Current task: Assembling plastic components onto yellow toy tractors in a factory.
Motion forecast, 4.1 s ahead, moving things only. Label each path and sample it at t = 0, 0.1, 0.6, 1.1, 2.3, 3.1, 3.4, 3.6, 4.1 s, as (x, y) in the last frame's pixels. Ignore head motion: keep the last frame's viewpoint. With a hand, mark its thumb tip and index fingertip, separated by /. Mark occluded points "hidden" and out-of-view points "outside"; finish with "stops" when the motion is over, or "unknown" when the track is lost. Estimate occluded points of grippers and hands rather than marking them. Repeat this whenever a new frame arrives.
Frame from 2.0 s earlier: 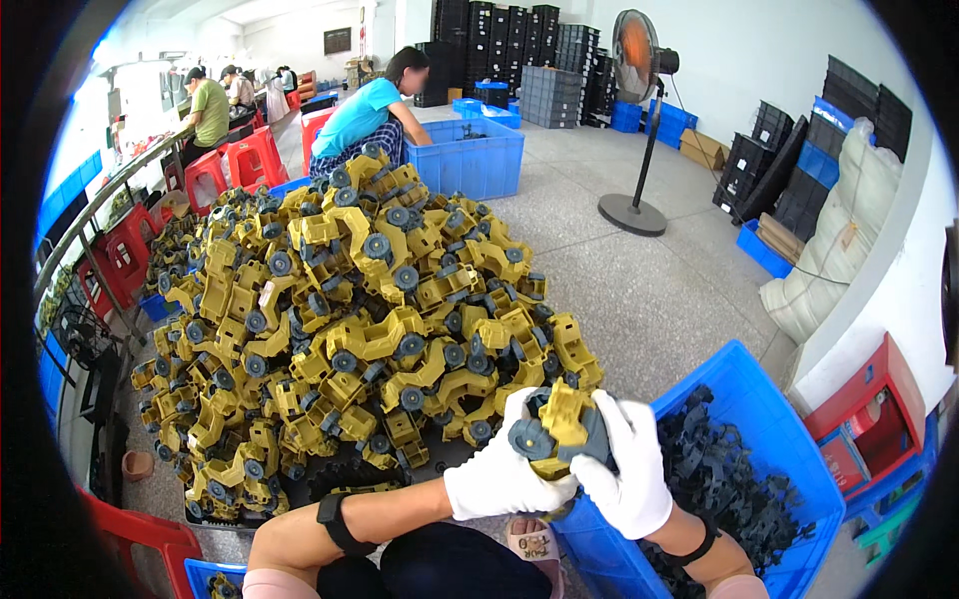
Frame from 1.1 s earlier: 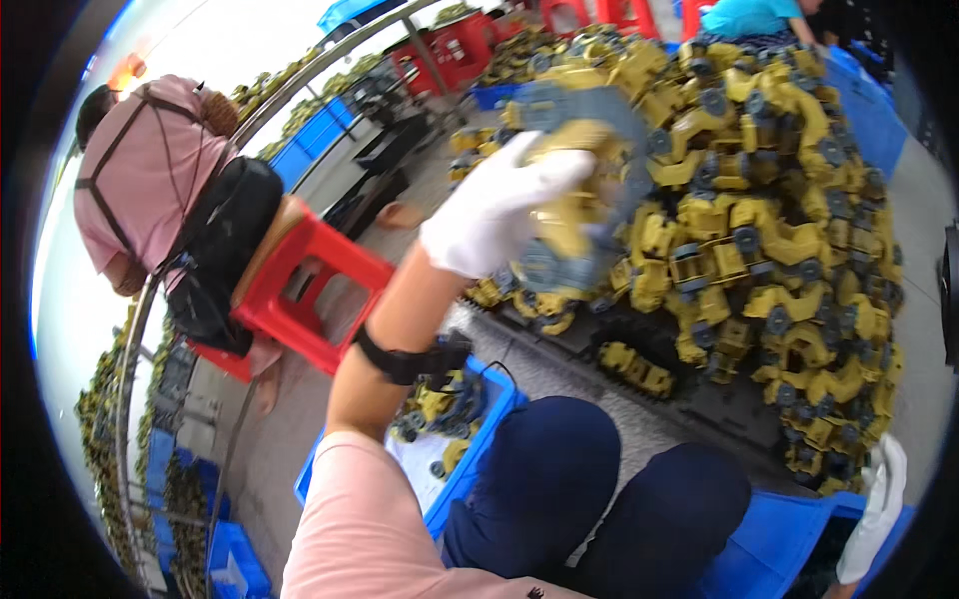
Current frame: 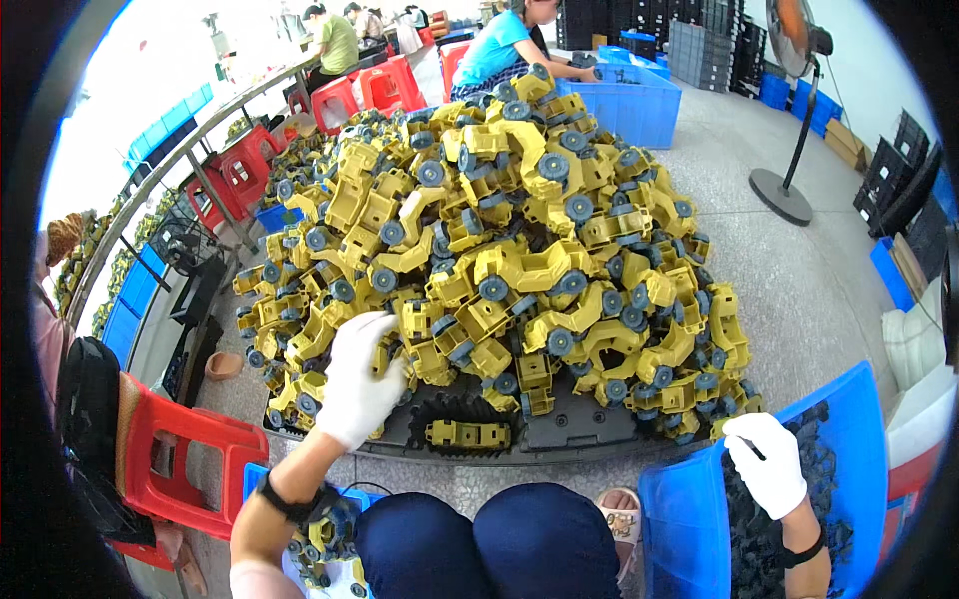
yellow toy tractor: (532, 271) (532, 271) (514, 270) (569, 318) (618, 433) (623, 421) (625, 425) (633, 426) (635, 432)
gray plastic tractor cover: hidden hidden hidden hidden (787, 465) (691, 445) (683, 455) (679, 456) (672, 465)
left hand: (390, 368)/(384, 326) (448, 327)/(446, 286) (500, 295)/(478, 255) (563, 357)/(535, 314) (636, 478)/(650, 447) (638, 466)/(657, 417) (645, 466)/(654, 414) (643, 465)/(657, 415) (649, 453)/(659, 414)
right hand: (726, 443)/(728, 431) (737, 445)/(737, 434) (774, 460)/(775, 450) (721, 467)/(720, 453) (769, 482)/(797, 451) (661, 482)/(703, 415) (647, 490)/(701, 420) (646, 491)/(698, 422) (644, 499)/(698, 419)

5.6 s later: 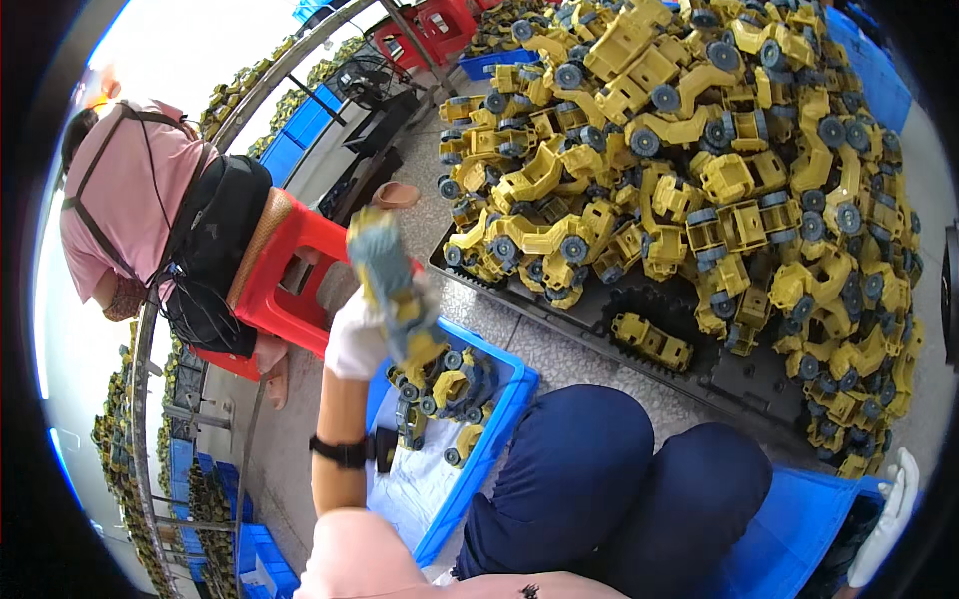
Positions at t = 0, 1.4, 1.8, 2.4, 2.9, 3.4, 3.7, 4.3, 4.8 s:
yellow toy tractor: (817, 279) (828, 278) (810, 296) (898, 385) (843, 506) (861, 487) (871, 464) (854, 472) (856, 491)
left hand: (398, 317)/(423, 266) (800, 310)/(805, 275) (785, 319)/(788, 272) (876, 398)/(873, 378) (809, 500)/(857, 420) (859, 454)/(876, 384) (856, 438)/(881, 390) (814, 487)/(871, 444) (820, 498)/(873, 472)
right hand: (901, 473)/(906, 445) (869, 543)/(876, 536) (850, 551)/(858, 543) (852, 574)/(856, 571) (838, 554)/(848, 537) (854, 521)/(857, 523) (848, 542)/(849, 548) (839, 522)/(825, 516) (840, 520)/(808, 525)

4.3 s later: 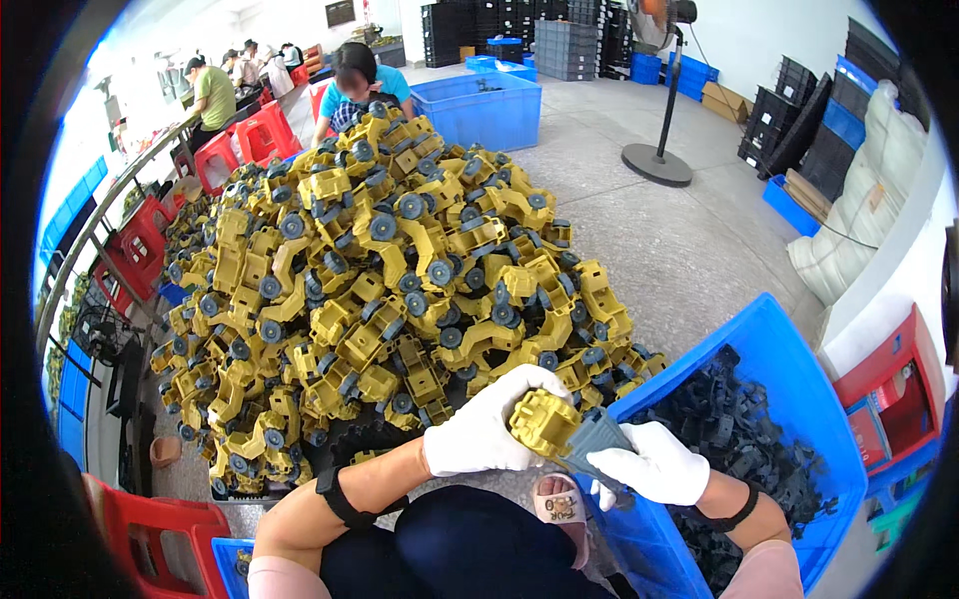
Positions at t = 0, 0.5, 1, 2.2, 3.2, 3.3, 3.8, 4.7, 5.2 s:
yellow toy tractor: (551, 431) (562, 442) (568, 453) (514, 410) (522, 337) (506, 337) (308, 463) hidden hidden
gray plastic tractor cover: (602, 445) (594, 459) (597, 474) (538, 409) (539, 324) (524, 324) (318, 424) hidden hidden
left hand: (543, 463)/(558, 398) (548, 467)/(572, 414) (557, 473)/(577, 421) (499, 438)/(510, 345) (553, 411)/(520, 330) (532, 398)/(514, 327) (315, 496)/(325, 440) outside (270, 491)/(269, 470)
right hand: (589, 462)/(585, 465) (582, 463)/(575, 483) (592, 463)/(580, 495) (549, 370)/(523, 339) (550, 282)/(516, 281) (540, 277)/(509, 279) (379, 452)/(377, 367) (492, 461)/(472, 422) (620, 385)/(608, 356)

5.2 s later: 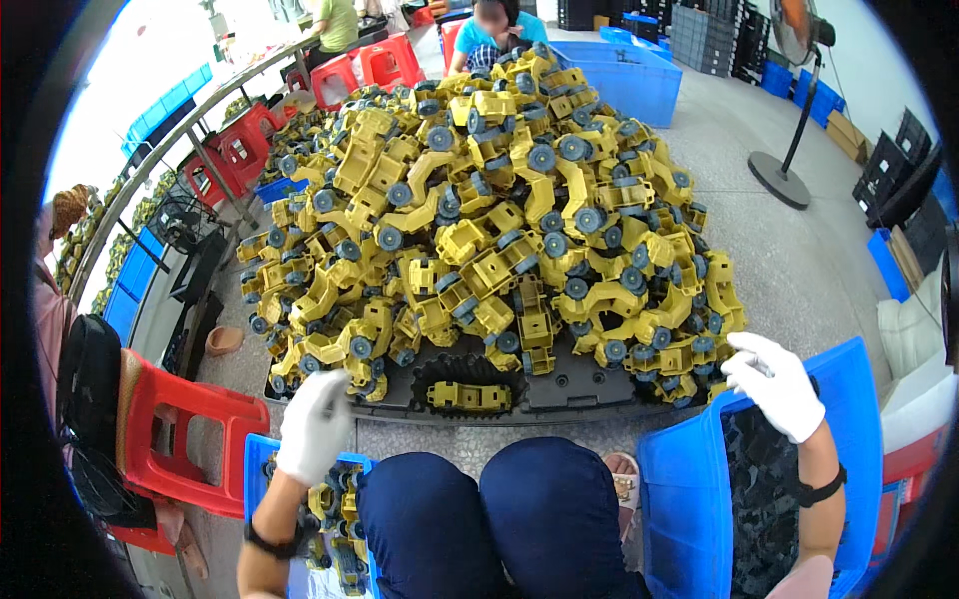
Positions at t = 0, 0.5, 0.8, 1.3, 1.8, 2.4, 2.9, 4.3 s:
yellow toy tractor: (491, 108) (491, 108) (491, 108) (458, 96) (679, 387) (690, 337) (644, 327) (707, 355)
left hand: (338, 401)/(344, 378) (513, 278)/(496, 233) (516, 198)/(504, 149) (454, 106)/(452, 84) (648, 327)/(645, 320) (699, 298)/(678, 293) (639, 284)/(642, 296) (663, 404)/(701, 312)
right hand: (732, 373)/(727, 343) (751, 434)/(753, 403) (728, 418)/(727, 387) (718, 426)/(717, 396) (658, 476)/(658, 352) (777, 412)/(778, 402) (781, 442)/(793, 433) (725, 389)/(707, 411)

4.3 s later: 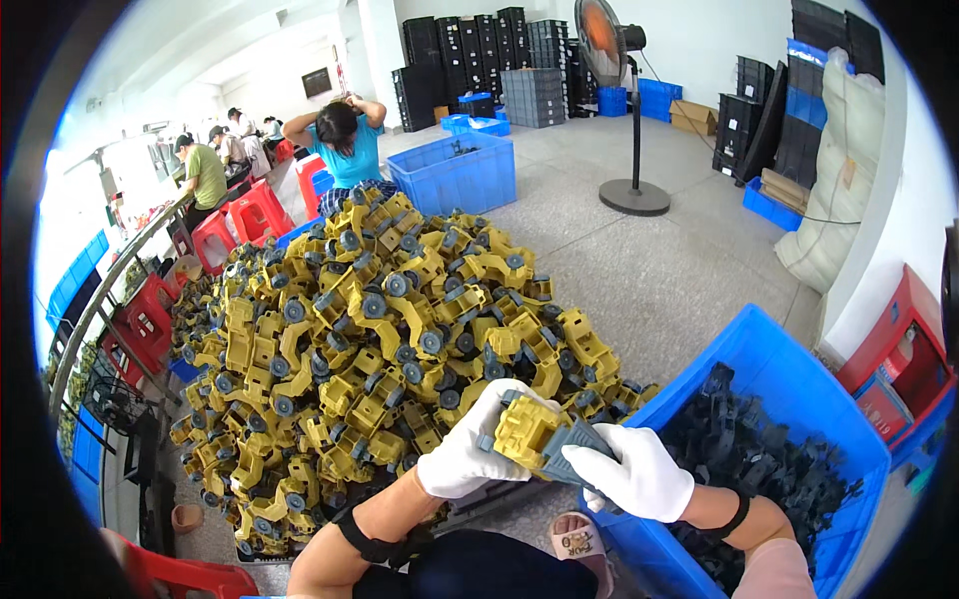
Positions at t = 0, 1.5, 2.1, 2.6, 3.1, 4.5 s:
yellow toy tractor: (532, 437) (548, 459) (496, 406) (272, 429) outside (287, 564)
gray plastic tractor cover: (577, 454) (592, 472) (522, 405) (280, 371) outside (268, 533)
left hand: (526, 482)/(536, 394) (550, 486)/(554, 417) (512, 456)/(525, 390) (294, 446)/(262, 416) outside (274, 565)/(279, 533)
right hand: (569, 455)/(574, 472) (580, 475)/(578, 482) (528, 373)/(509, 336) (598, 353)/(581, 323) (580, 377)/(580, 387) (260, 543)/(301, 537)

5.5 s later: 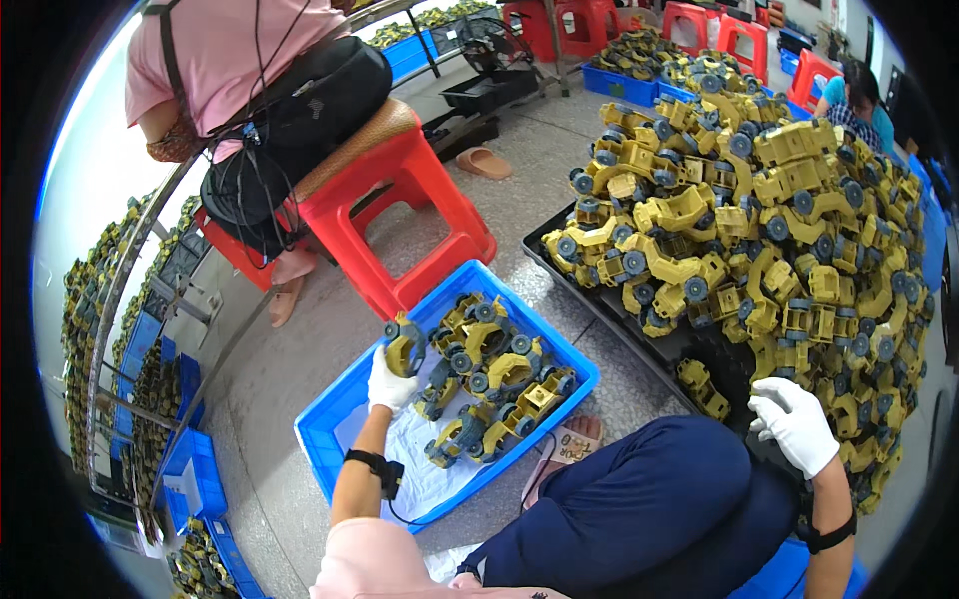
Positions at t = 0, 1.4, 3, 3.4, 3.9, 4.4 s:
yellow toy tractor: hidden (819, 280) (838, 455) (837, 461) (842, 488) (852, 480)
gray plastic tractor cover: hidden hidden hidden hidden (832, 598) (866, 529)
left hand: (420, 376)/(388, 345) (815, 345)/(838, 302) (845, 465)/(855, 446) (843, 471)/(855, 452) (830, 513)/(849, 490) (827, 515)/(869, 472)
right hand: (756, 401)/(756, 389) outside outside outside outside/(834, 595) (849, 539)/(869, 522)

